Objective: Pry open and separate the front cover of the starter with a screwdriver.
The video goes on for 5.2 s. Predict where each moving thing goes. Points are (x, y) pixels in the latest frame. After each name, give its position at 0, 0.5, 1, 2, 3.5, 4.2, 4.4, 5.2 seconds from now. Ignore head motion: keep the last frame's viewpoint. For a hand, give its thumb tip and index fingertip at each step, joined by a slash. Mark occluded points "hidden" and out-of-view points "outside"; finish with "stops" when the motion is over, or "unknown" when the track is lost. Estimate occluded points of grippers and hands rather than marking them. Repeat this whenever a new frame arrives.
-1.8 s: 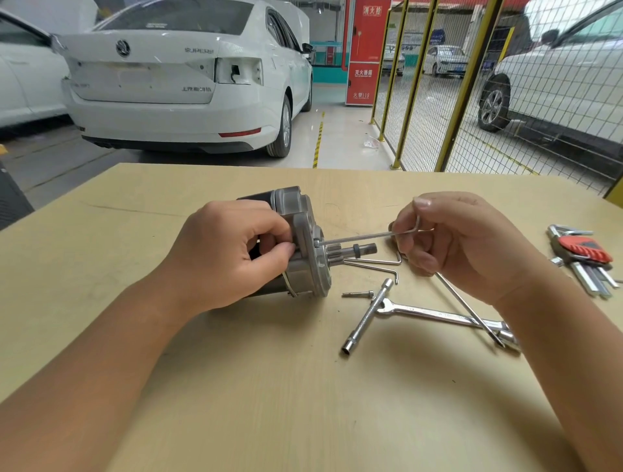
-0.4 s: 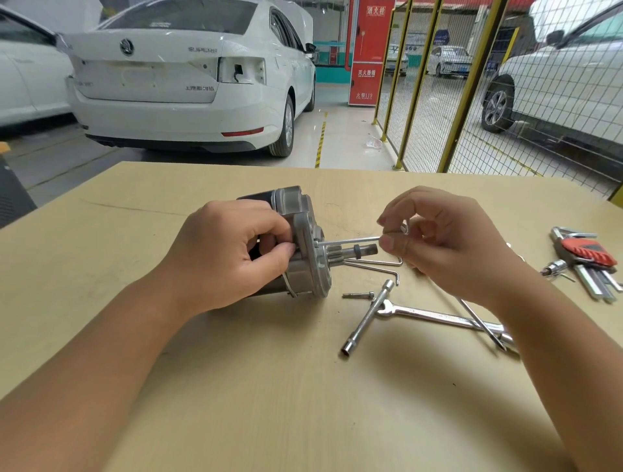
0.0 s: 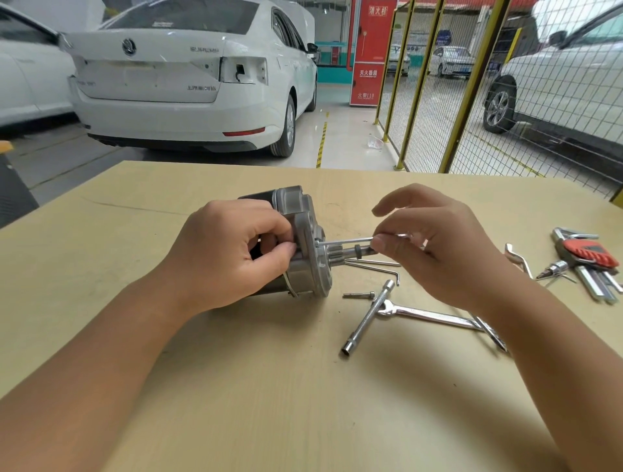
right hand: (375, 239)/(376, 245) (376, 239)/(378, 237) (371, 235)/(369, 247) (375, 233)/(370, 241) (383, 248)/(375, 236) (399, 229)/(398, 210) (396, 235)/(394, 213) (401, 246)/(385, 228)

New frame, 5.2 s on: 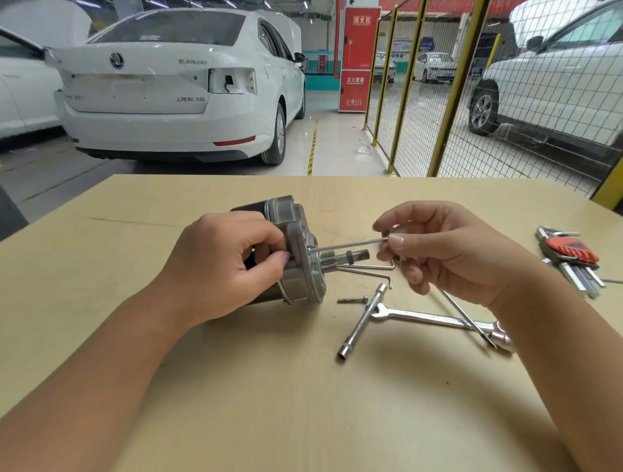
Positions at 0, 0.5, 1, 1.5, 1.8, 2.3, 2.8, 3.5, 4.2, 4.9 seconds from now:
right hand: (391, 251)/(374, 234) (382, 227)/(371, 249) (390, 235)/(386, 212) (391, 248)/(378, 236) (378, 256)/(381, 250) (402, 220)/(385, 198) (384, 254)/(373, 236) (411, 244)/(391, 240) (383, 218)/(385, 239) (391, 232)/(389, 231)

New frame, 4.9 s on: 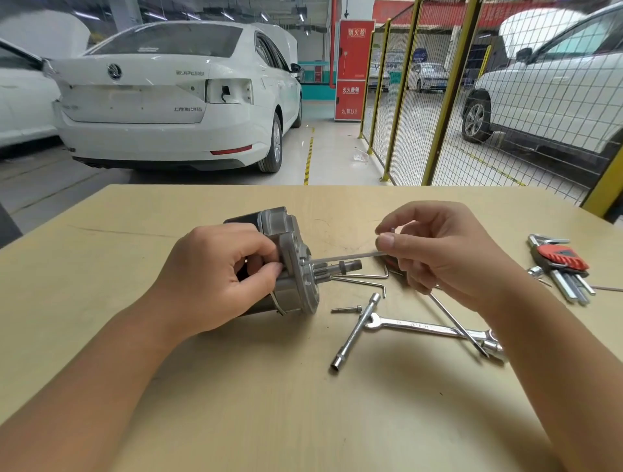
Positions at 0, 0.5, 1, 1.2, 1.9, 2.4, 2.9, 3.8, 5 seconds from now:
silver L-shaped hex key: (353, 256) (354, 254) (351, 254) (363, 315) (373, 397) (380, 331) (333, 258) stops
right hand: (382, 243)/(380, 242) (377, 273)/(375, 248) (388, 243)/(380, 214) (386, 236)/(379, 242) (388, 403)/(374, 376) (352, 324)/(362, 325) (338, 255)/(341, 269) (347, 260)/(346, 269) (342, 261)/(342, 261)

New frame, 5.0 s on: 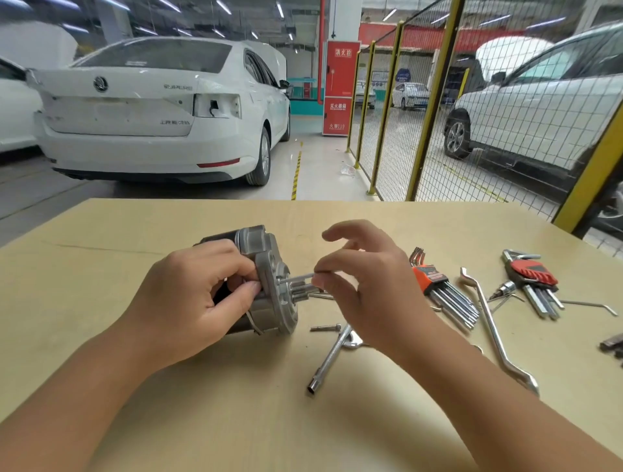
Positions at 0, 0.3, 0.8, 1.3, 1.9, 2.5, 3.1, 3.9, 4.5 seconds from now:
starter motor: (259, 282) (258, 279) (259, 267) stops
silver L-shaped hex key: (311, 276) (310, 277) (313, 270) (301, 265) (297, 272) (303, 269) (307, 267) (311, 270) (317, 268)
small steel bolt: (282, 282) (283, 281) (288, 271) stops
left hand: (255, 284)/(252, 291) (255, 284)/(253, 292) (260, 267)/(263, 272) (258, 272)/(259, 277) (258, 276)/(258, 283) (263, 272)/(260, 277) (261, 274)/(258, 280) (256, 278)/(260, 280) (260, 273)/(258, 276)
right hand: (320, 278)/(320, 278) (316, 275)/(314, 277) (329, 274)/(322, 274) (307, 258)/(302, 263) (313, 278)/(310, 280) (320, 280)/(316, 273) (317, 265)/(320, 271) (316, 269)/(316, 272) (328, 265)/(317, 268)

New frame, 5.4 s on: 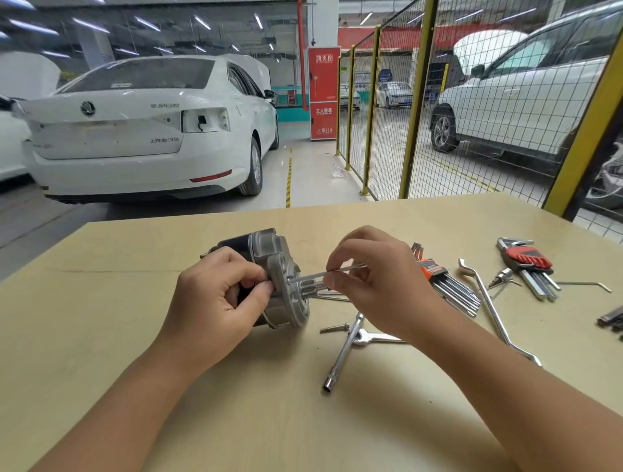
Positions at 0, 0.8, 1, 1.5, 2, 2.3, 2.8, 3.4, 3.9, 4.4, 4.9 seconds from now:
silver L-shaped hex key: (334, 272) (320, 276) (319, 277) (325, 278) (318, 282) (325, 281) (327, 282) (327, 281) (324, 281) (329, 279) (326, 262)

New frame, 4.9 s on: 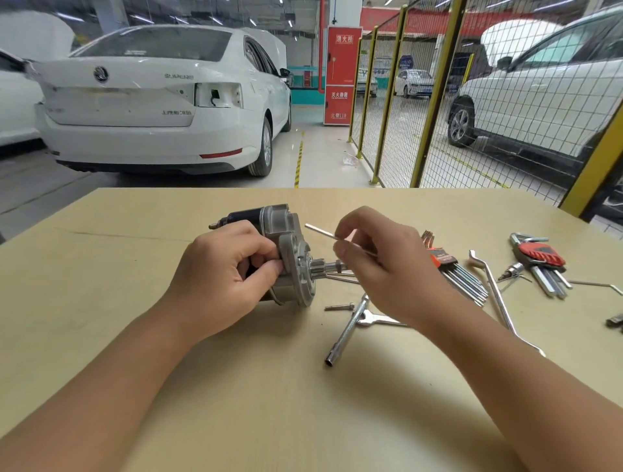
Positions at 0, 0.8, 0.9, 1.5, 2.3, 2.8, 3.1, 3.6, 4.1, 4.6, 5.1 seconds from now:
starter motor: (275, 256) (275, 253) (276, 252) (275, 249) (274, 250) (276, 250) (275, 250) (277, 251) (276, 250) (278, 250) (263, 255)
silver L-shaped hex key: (338, 238) (311, 249) (312, 247) (313, 236) (318, 237) (320, 241) (345, 233) (345, 274) (347, 284) (360, 237) (353, 232)
small steel bolt: (302, 260) hidden hidden hidden (301, 248) (300, 248) (315, 244) (337, 300) (341, 313) stops
left hand: (279, 263)/(275, 268) (273, 257)/(275, 258) (270, 258)/(273, 258) (268, 255)/(275, 256) (271, 254)/(275, 255) (274, 255)/(279, 256) (270, 256)/(275, 258) (276, 264)/(276, 251) (277, 264)/(274, 251) (289, 309)/(277, 208) (260, 294)/(269, 216)
right hand: (338, 247)/(339, 243) (301, 249)/(309, 266) (301, 248)/(308, 261) (301, 237)/(302, 256) (307, 243)/(303, 252) (305, 246)/(305, 256) (330, 239)/(328, 249) (341, 280)/(351, 291) (343, 295)/(350, 299) (357, 242)/(357, 254) (346, 237)/(341, 253)

